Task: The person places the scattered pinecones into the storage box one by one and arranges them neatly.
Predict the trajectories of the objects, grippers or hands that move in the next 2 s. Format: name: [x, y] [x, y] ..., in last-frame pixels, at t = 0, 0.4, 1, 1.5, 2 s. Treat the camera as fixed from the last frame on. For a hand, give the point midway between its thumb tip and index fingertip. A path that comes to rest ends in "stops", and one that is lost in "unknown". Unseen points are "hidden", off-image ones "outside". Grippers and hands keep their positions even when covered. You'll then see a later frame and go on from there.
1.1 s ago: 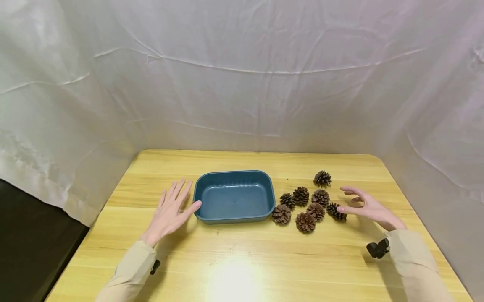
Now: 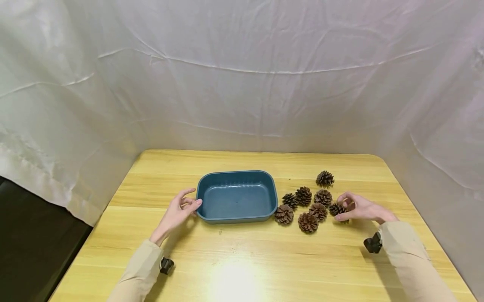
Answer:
small dark brown pinecone: [338, 211] [337, 211] [339, 210] [337, 197] [323, 179]
right hand: [338, 212] [337, 212] [339, 209] [336, 196] [324, 177]

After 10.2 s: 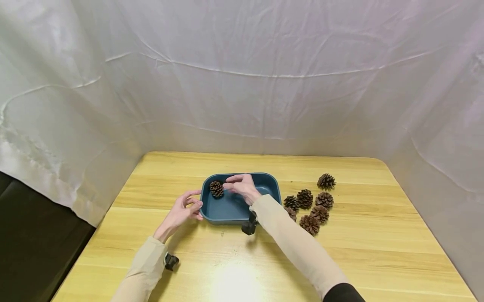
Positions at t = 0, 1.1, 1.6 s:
right hand: [225, 183] [249, 187] [275, 192]

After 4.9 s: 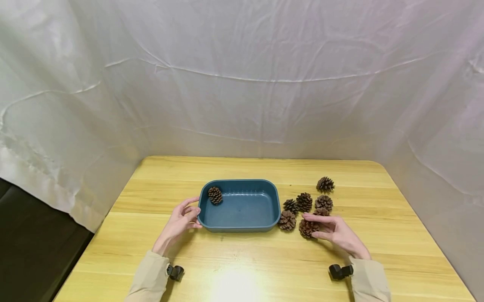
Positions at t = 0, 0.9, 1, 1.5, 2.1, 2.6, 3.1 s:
round reddish-brown pinecone: [309, 228] [308, 228] [308, 227] [309, 219] [305, 205] [294, 199] [282, 192]
right hand: [309, 225] [309, 223] [309, 222] [310, 215] [307, 200] [296, 192] [284, 186]

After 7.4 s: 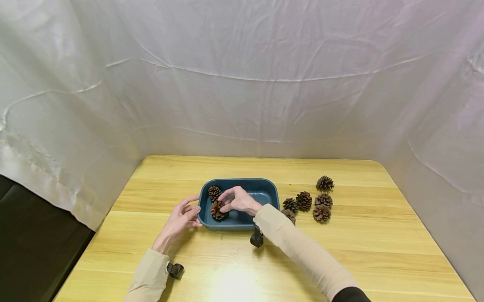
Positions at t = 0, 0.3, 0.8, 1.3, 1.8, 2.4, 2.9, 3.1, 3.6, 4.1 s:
right hand: [221, 207] [220, 208] [221, 211] [220, 210] [219, 208] [218, 208] [219, 208] [220, 207] [223, 204] [233, 202]

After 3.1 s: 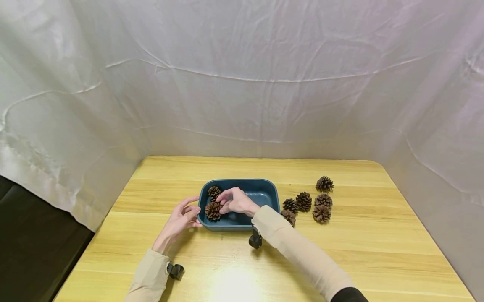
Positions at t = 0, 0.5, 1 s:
right hand: [219, 208] [223, 205] [233, 202]

